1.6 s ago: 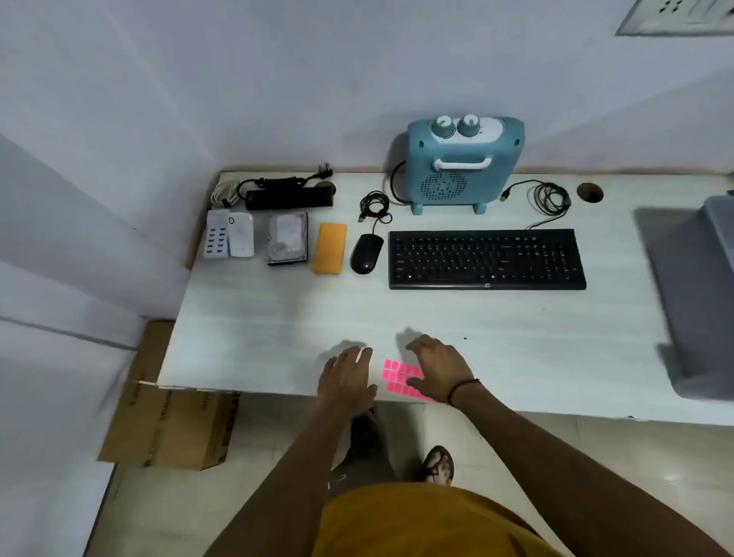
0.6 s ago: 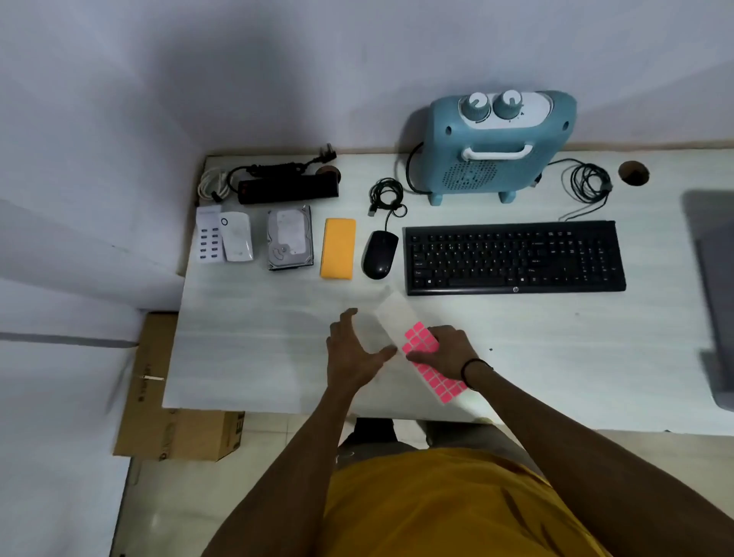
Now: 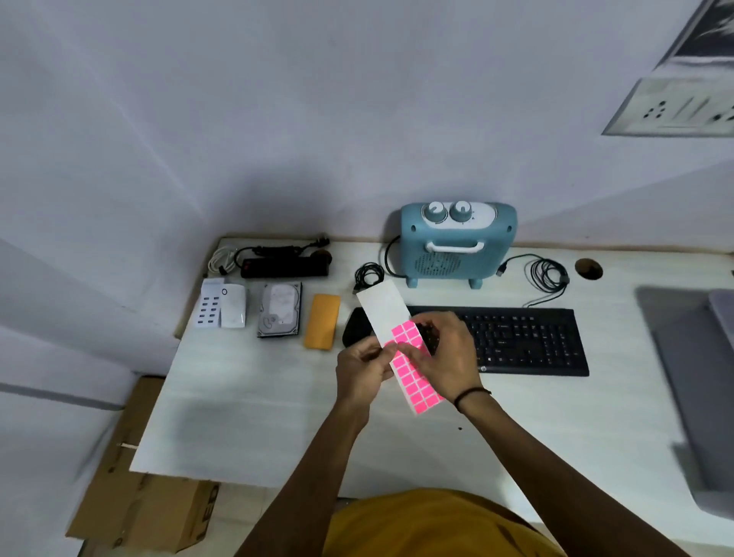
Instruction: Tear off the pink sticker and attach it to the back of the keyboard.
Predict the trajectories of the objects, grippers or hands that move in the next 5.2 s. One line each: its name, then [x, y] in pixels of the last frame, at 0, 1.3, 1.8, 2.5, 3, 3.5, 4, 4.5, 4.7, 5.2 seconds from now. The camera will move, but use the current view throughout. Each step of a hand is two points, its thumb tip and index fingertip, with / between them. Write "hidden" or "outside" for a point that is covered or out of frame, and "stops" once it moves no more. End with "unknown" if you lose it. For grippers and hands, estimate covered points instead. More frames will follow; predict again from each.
sheet of pink stickers: [400, 347] [378, 355] [362, 415] [369, 417] stops
black keyboard: [493, 340] [493, 340] [493, 340] [493, 340] [493, 340] [482, 312] [501, 320] [495, 358] [494, 355] [482, 368]
small pink sticker: hidden [382, 338] [398, 379] [385, 366] [404, 328] [419, 299] [452, 281] [435, 312] [430, 333] [429, 357]
left hand: [395, 346]/[397, 340] [361, 360]/[367, 357] [354, 416]/[343, 419] [387, 371]/[388, 370] [406, 340]/[405, 344] [420, 299]/[420, 306] [452, 282]/[451, 288] [435, 314]/[432, 319] [431, 337]/[426, 340] [430, 357]/[425, 360]
right hand: [400, 346]/[412, 324] [393, 337]/[387, 343] [409, 377]/[399, 380] [391, 364]/[388, 367] [416, 346]/[415, 327] [467, 346]/[453, 284] [479, 328]/[470, 298] [475, 379]/[458, 359] [479, 380]/[460, 368] [455, 400]/[456, 390]

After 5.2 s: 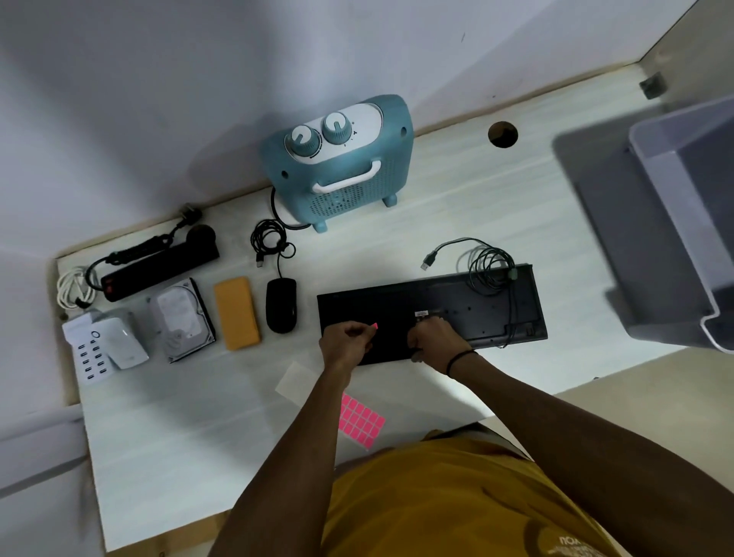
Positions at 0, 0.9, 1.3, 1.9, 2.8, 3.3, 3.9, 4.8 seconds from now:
black keyboard: [431, 315] [432, 318] [432, 318] [419, 321] [452, 327] [431, 304] [420, 289] [417, 291]
small pink sticker: [375, 326] [375, 330] [374, 331] [361, 331] hidden hidden hidden hidden
left hand: [376, 327]/[373, 330] [379, 321]/[364, 336] [378, 332]/[365, 341] [378, 375]/[376, 346] [400, 369]/[394, 349] [371, 301]/[370, 309] [364, 274]/[369, 272] [398, 239]/[379, 243]
right hand: [416, 357]/[413, 346] [374, 324]/[397, 337] [373, 325]/[397, 335] [405, 352]/[412, 342] [516, 288]/[511, 291] [473, 216]/[481, 230] [468, 251]/[518, 233] [434, 323]/[425, 242]

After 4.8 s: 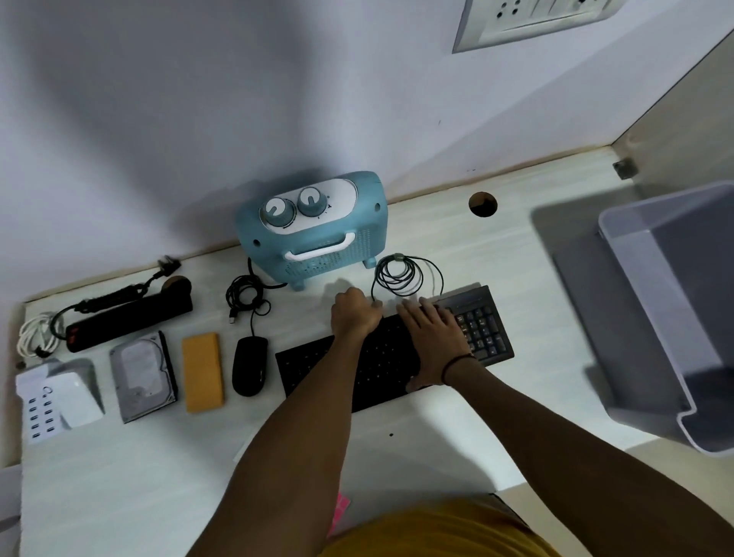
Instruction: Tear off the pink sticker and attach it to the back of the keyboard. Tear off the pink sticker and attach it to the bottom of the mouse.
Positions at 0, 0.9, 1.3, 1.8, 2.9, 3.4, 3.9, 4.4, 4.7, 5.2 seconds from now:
sheet of pink stickers: [339, 505] [339, 505] [339, 505] [339, 505] [258, 516] [199, 460] [217, 468] [245, 474] [260, 489] [270, 476]
black keyboard: [393, 351] [410, 348] stops
small pink sticker: hidden hidden hidden hidden [271, 475] [218, 408] [233, 425] [275, 423] [289, 433] [306, 408]
left hand: [378, 298]/[360, 300] [419, 265]/[418, 272] [372, 312]/[375, 320] [327, 407]/[333, 407] [264, 492]/[264, 480] [220, 434]/[222, 418] [232, 445]/[239, 433] [250, 463]/[249, 453] [259, 480]/[256, 478] [254, 402]/[232, 386]
right hand: [407, 388]/[403, 304] [448, 387]/[409, 313] [443, 382]/[413, 306] [352, 420]/[351, 394] [262, 494]/[274, 475] [219, 426]/[218, 407] [230, 437]/[235, 429] [280, 423]/[279, 429] [296, 434]/[294, 440] [311, 408]/[311, 412]

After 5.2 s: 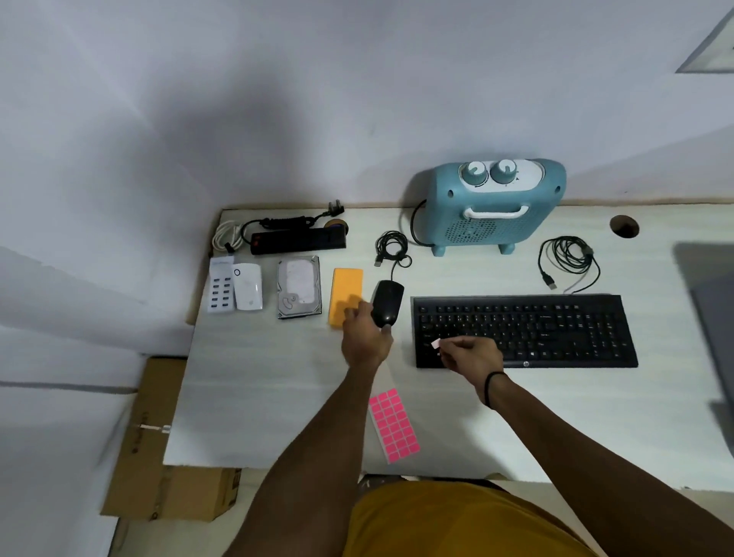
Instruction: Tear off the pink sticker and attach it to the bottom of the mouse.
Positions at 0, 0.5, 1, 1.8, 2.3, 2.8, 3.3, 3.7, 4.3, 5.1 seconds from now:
black wired mouse: [387, 302] [378, 284] [390, 295] [392, 288] [386, 285] [376, 280] [395, 308] [386, 311] [388, 307] [383, 305]
small pink sticker: [436, 343] [458, 333] [433, 279] [411, 272] [408, 273] [394, 266] [418, 304] hidden hidden hidden
left hand: [387, 327]/[370, 310] [387, 307]/[379, 271] [377, 299]/[401, 287] [384, 300]/[411, 283] [376, 299]/[413, 283] [368, 295]/[396, 282] [386, 310]/[405, 282] [401, 326]/[370, 296] [399, 307]/[375, 296] [379, 363]/[369, 363]
right hand: [440, 345]/[440, 348] [458, 336]/[457, 340] [440, 278]/[439, 283] [438, 281]/[417, 271] [438, 285]/[414, 272] [413, 296]/[399, 267] [410, 253]/[401, 283] [393, 260]/[392, 259] [401, 263]/[402, 259] [407, 374]/[406, 362]

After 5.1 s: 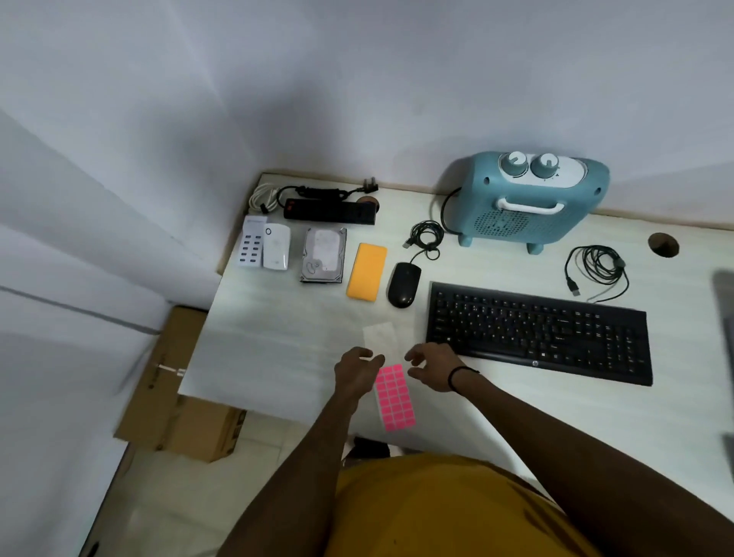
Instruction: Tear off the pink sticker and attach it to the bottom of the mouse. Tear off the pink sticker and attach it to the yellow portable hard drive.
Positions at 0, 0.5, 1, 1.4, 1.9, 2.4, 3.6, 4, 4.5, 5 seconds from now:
sheet of pink stickers: [389, 376] [380, 386] [387, 385] [402, 331] [411, 269] [406, 280] [354, 373] stops
yellow portable hard drive: [367, 272] [367, 272] [367, 272] [367, 272] [367, 272] [367, 272] [367, 272] [349, 272] [372, 272] [356, 271]
small pink sticker: hidden hidden hidden hidden [409, 265] [404, 271] [391, 315] [413, 316] [407, 283] [378, 256]
left hand: [382, 358]/[372, 358] [369, 399]/[362, 398] [382, 393]/[379, 390] [399, 350]/[401, 337] [402, 282]/[409, 269] [391, 300]/[392, 288] [343, 299]/[328, 295] [365, 301]/[343, 263] [368, 284]/[373, 255] [352, 289]/[360, 252]
right hand: [409, 372]/[409, 360] [408, 430]/[394, 392] [400, 401]/[399, 384] [403, 340]/[401, 333] [409, 271]/[414, 262] [410, 275]/[408, 278] [390, 317]/[392, 322] [414, 318]/[414, 323] [410, 286]/[409, 284] [378, 267]/[382, 258]

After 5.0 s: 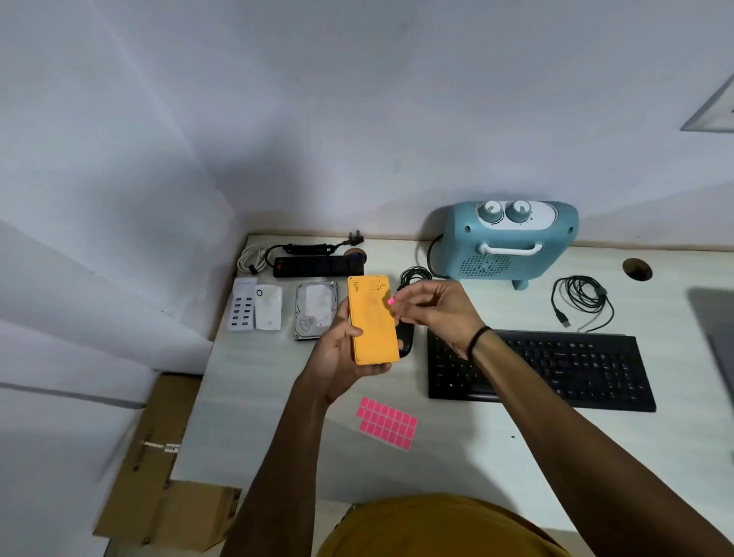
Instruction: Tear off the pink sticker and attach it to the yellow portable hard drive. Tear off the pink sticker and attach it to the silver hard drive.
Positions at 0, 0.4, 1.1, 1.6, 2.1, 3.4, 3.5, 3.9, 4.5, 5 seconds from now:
sheet of pink stickers: [367, 416] [367, 416] [367, 416] [367, 416] [367, 416] [367, 416] [367, 416] [367, 416] [373, 420] [350, 383]
black wired mouse: [405, 336] [405, 336] [405, 336] [405, 336] [405, 336] [398, 326] [396, 323] [401, 337] stops
yellow portable hard drive: [373, 319] [447, 402] [439, 413] [425, 380] [391, 354] [358, 309] [359, 309] [360, 321] stops
small pink sticker: [391, 301] [404, 324] [407, 326] [409, 328] [389, 335] hidden hidden hidden hidden hidden
left hand: [368, 336]/[371, 296] [396, 356]/[397, 309] [395, 370]/[398, 312] [397, 354]/[403, 316] [387, 345]/[382, 327] [372, 328]/[350, 322] [368, 332]/[355, 327] [363, 398]/[370, 394] [368, 454]/[359, 427] [350, 393]/[348, 388]
right hand: [393, 312]/[395, 302] [408, 326]/[408, 321] [398, 331]/[429, 309] [403, 337]/[419, 327] [402, 349]/[394, 340] [388, 346]/[408, 317] [387, 339]/[401, 316] [392, 393]/[393, 375] [388, 423]/[392, 424] [363, 386]/[371, 379]

